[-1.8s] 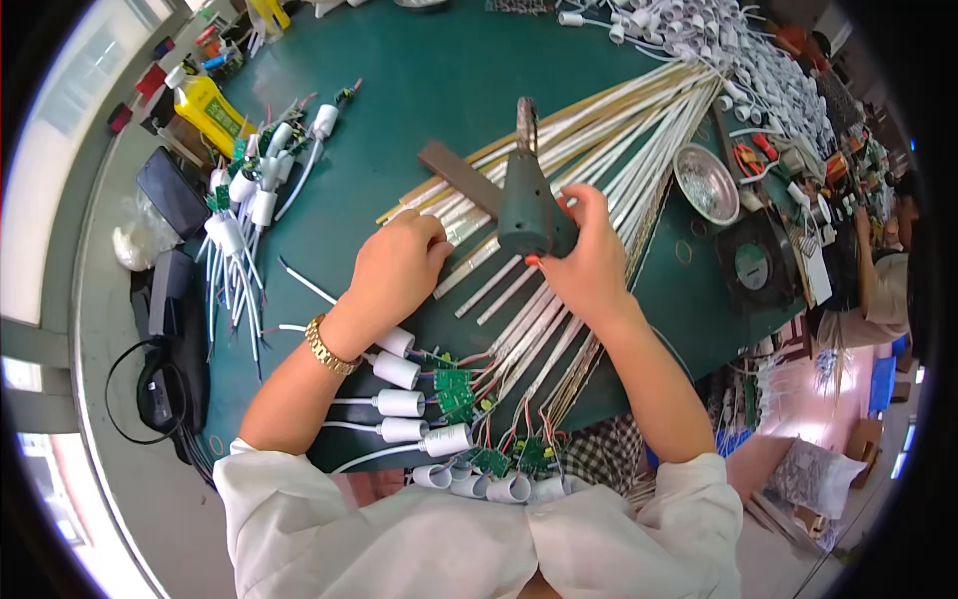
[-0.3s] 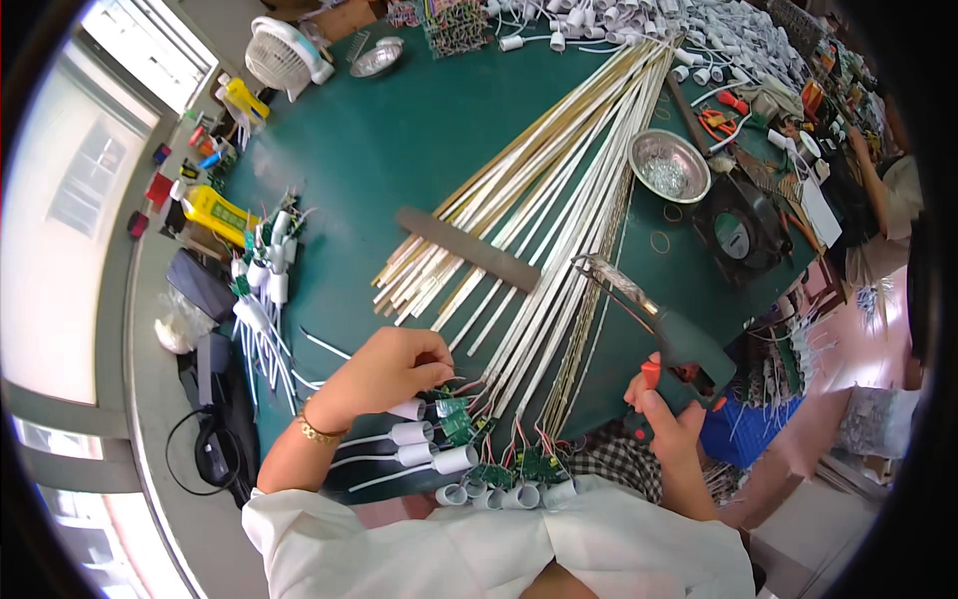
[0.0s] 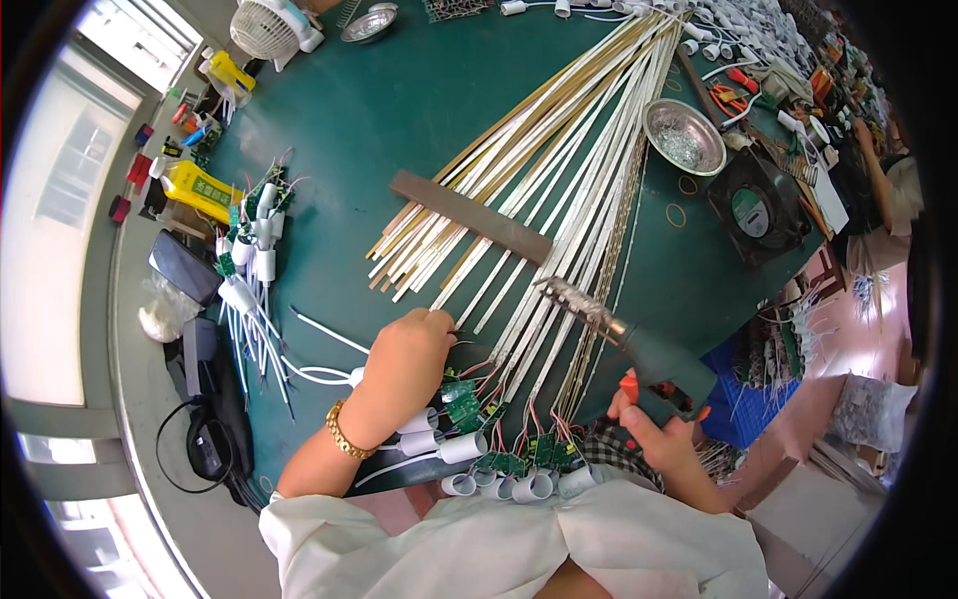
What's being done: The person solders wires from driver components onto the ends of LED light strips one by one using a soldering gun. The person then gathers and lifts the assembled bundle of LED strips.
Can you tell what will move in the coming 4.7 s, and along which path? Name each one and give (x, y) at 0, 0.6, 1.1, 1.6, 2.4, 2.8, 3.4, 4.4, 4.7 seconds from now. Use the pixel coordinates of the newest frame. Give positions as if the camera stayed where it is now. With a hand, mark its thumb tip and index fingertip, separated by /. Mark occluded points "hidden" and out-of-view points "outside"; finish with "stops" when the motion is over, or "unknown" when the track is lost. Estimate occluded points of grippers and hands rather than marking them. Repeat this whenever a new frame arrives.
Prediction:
dark green soldering gun: (654, 359) (638, 366) (621, 383) (609, 405) (613, 417) (638, 413) (606, 419) (600, 423) (623, 423)
left hand: (454, 341)/(449, 332) (453, 347)/(450, 344) (476, 350)/(475, 343) (466, 353)/(457, 352) (456, 349)/(451, 347) (460, 350)/(456, 350) stops
right hand: (625, 410)/(625, 387) (607, 420)/(602, 407) (595, 430)/(598, 428) (580, 455)/(578, 435) (592, 442)/(598, 439) (602, 455)/(599, 442) (589, 461)/(585, 435) (590, 471)/(582, 440) (596, 469)/(604, 450)

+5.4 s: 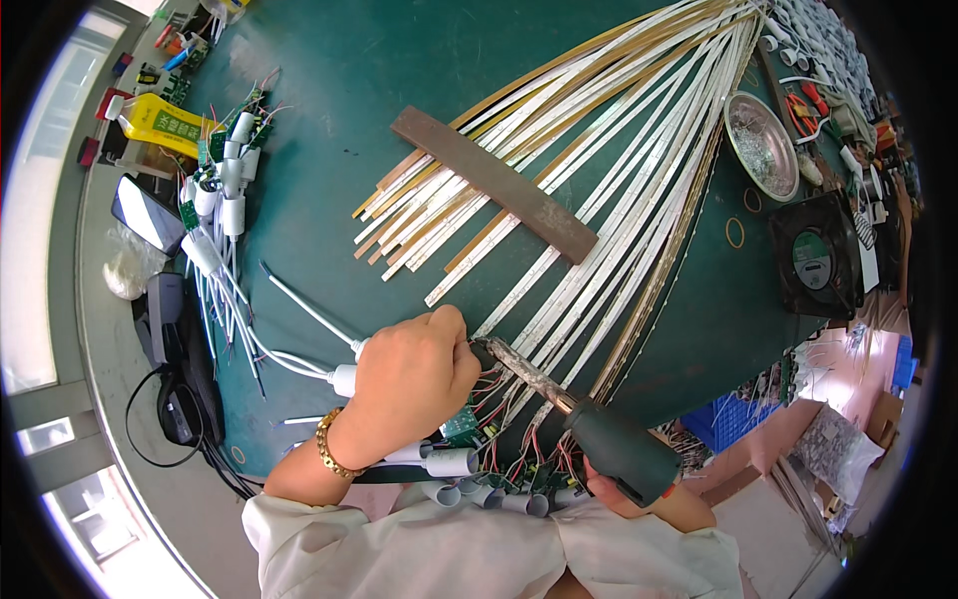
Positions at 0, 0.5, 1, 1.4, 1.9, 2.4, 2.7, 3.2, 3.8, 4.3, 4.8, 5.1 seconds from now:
dark green soldering gun: (603, 436) (630, 437) (632, 434) (634, 437) (627, 442) (621, 446) (625, 439) (642, 423) (643, 416) (654, 415) stops
driver board with white end cap and cable: (361, 347) (362, 348) (361, 347) (362, 349) (360, 350) (360, 350) hidden hidden hidden (414, 420) (392, 409) (379, 402)
left hand: (458, 348)/(453, 345) (459, 347)/(455, 347) (458, 347)/(452, 348) (459, 347)/(453, 348) (453, 349)/(451, 349) (453, 356)/(449, 353) (445, 362)/(445, 362) (449, 336)/(448, 335) (423, 368)/(418, 376) (408, 368)/(399, 359) (434, 348)/(425, 341) (467, 354)/(454, 353)
right hand: (579, 485)/(574, 455) (601, 472)/(598, 452) (596, 471)/(597, 446) (590, 472)/(595, 449) (592, 477)/(593, 463) (591, 483)/(587, 452) (589, 481)/(586, 451) (600, 466)/(602, 427) (597, 461)/(594, 425) (602, 466)/(607, 417) (603, 460)/(607, 412) (604, 470)/(612, 415)

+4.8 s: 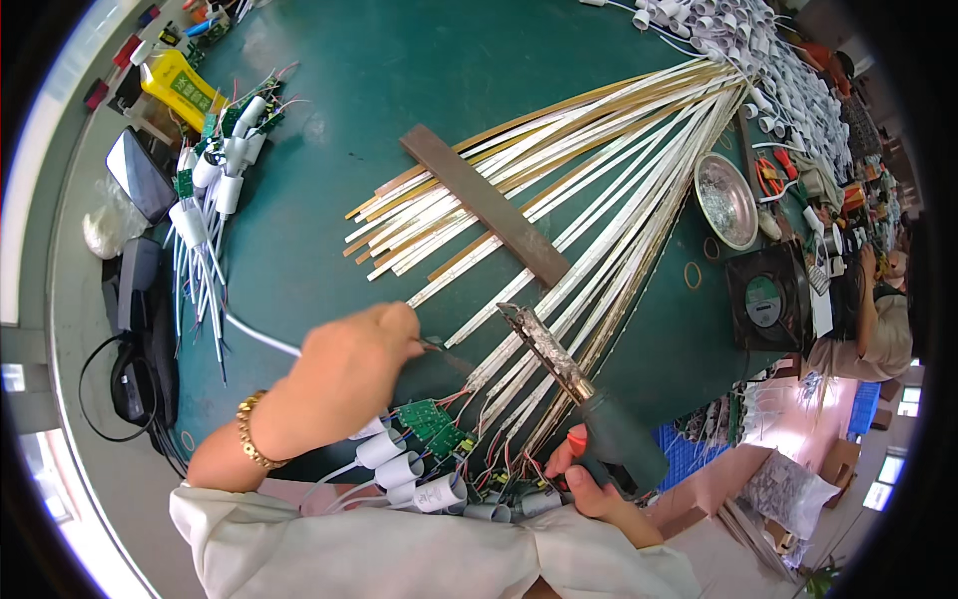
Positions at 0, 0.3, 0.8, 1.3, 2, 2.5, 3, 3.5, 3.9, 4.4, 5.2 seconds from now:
dark green soldering gun: (611, 430) (612, 433) (606, 444) (602, 450) (581, 461) (587, 462) (612, 456) stops
driver board with white end cap and cable: (362, 404) (350, 396) (331, 385) stops
left hand: (410, 349)/(403, 341) (439, 360)/(427, 357) (435, 351)/(425, 348) (430, 361)/(426, 359) (432, 361)/(426, 360) (434, 358)/(423, 363) (436, 359)/(427, 359) (436, 359)/(425, 364) (434, 359)/(427, 358) (435, 359)/(425, 361) (436, 360)/(431, 355)
right hand: (559, 474)/(563, 429) (560, 483)/(569, 432) (557, 489)/(558, 437) (558, 489)/(556, 444) (558, 482)/(555, 479) (556, 493)/(559, 473) (556, 493)/(561, 466) (561, 483)/(565, 474) (559, 494)/(564, 466) (557, 486)/(562, 477) (560, 485)/(568, 457)

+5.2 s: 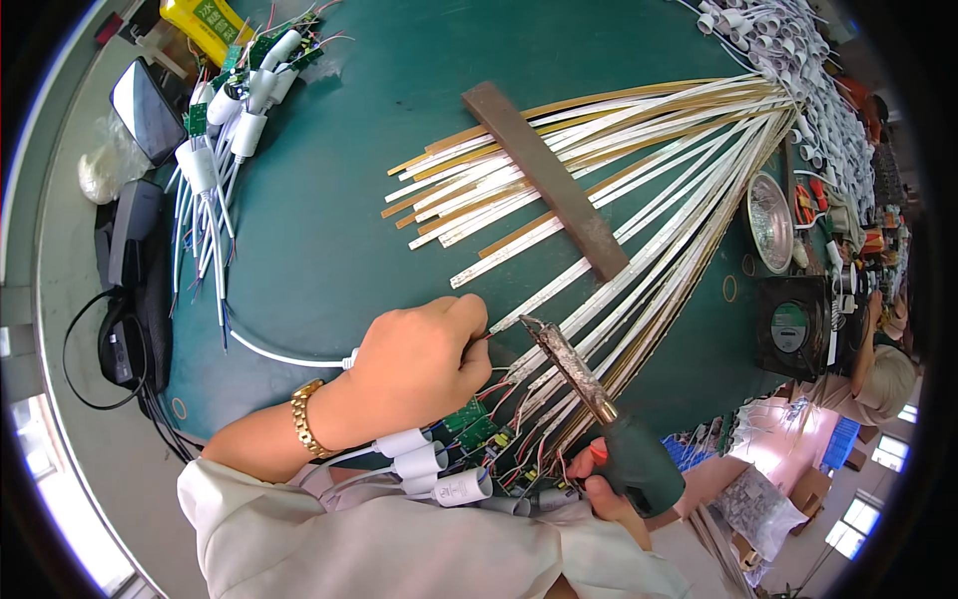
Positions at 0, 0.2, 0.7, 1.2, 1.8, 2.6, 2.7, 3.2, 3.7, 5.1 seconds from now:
dark green soldering gun: (633, 452) (634, 453) (623, 454) (605, 452) (604, 455) (600, 453) (599, 451) (627, 451) (611, 453) (635, 420)
right hand: (577, 482)/(587, 454) (577, 484)/(587, 457) (580, 486)/(589, 438) (565, 475)/(570, 466) (570, 470)/(572, 470) (569, 467)/(571, 458) (569, 465)/(573, 455) (588, 480)/(593, 437) (569, 483)/(566, 447) (586, 465)/(594, 416)

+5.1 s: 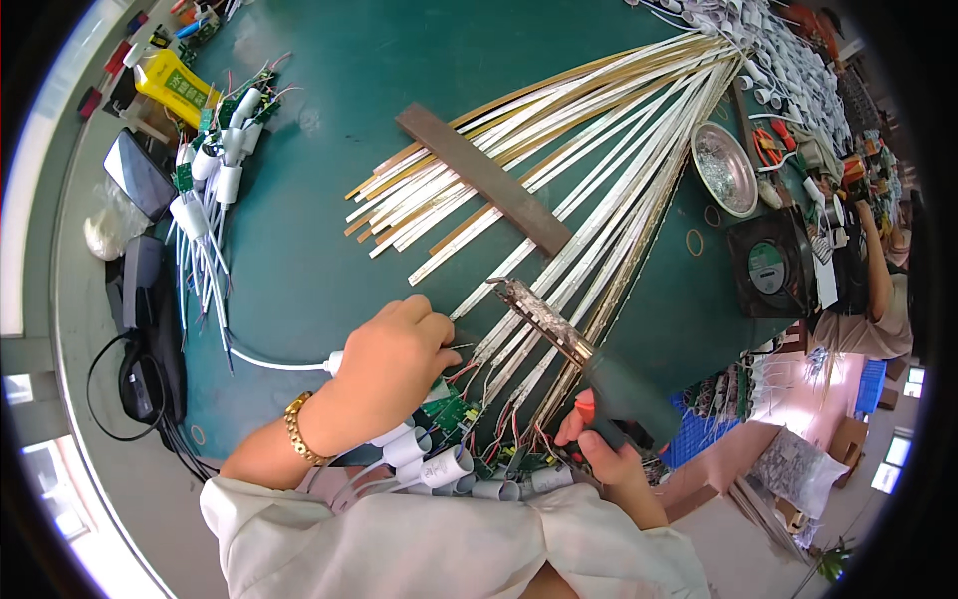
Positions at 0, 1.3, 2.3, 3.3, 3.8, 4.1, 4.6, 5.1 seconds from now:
dark green soldering gun: (618, 389) (591, 422) (585, 435) (607, 421) (616, 424) (607, 410) (603, 405) (577, 416)
driver board with white end cap and cable: hidden hidden hidden hidden hidden hidden (226, 129) (339, 291)
left hand: (448, 350)/(440, 342) (430, 325)/(433, 319) (432, 327)/(430, 328) (438, 326)/(434, 329) (444, 314)/(431, 317) (352, 231)/(336, 222) (248, 123)/(240, 127) (377, 259)/(378, 248)
right hand: (575, 441)/(576, 391) (554, 454)/(556, 442) (557, 454)/(561, 446) (560, 463)/(563, 421) (566, 456)/(569, 447) (565, 451)/(566, 435) (565, 442)/(567, 431) (549, 432)/(551, 433)

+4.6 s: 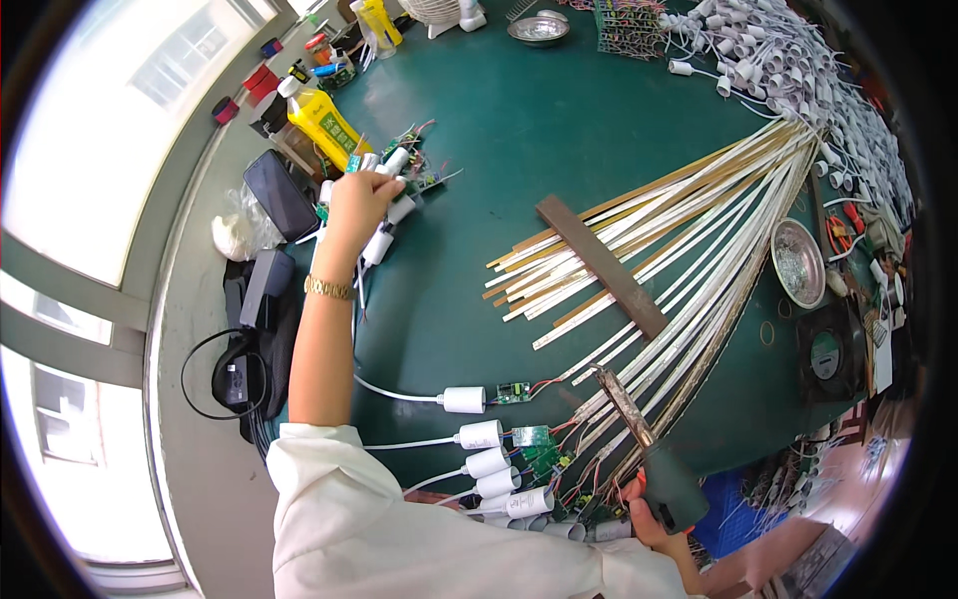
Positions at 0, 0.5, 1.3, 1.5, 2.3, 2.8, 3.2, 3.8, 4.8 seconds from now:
dark green soldering gun: (668, 475) (643, 484) (639, 511) (643, 512) (666, 506) (664, 494) (641, 511) (637, 502) (646, 506)
driver board with white end cap and cable: (374, 180) (472, 344) (455, 399) (456, 398) (455, 399) (450, 394) stops
left hand: (396, 180)/(387, 181) (509, 323)/(510, 314) (551, 386)/(551, 385) (550, 386)/(550, 386) (549, 391)/(546, 395) (547, 388)/(544, 385) stops
right hand: (629, 503)/(632, 495) (616, 495)/(617, 496) (602, 517)/(601, 505) (609, 519)/(616, 510) (622, 526)/(625, 510) (617, 522)/(622, 515) (614, 529)/(619, 516) (615, 522)/(620, 500) (613, 526)/(618, 523)

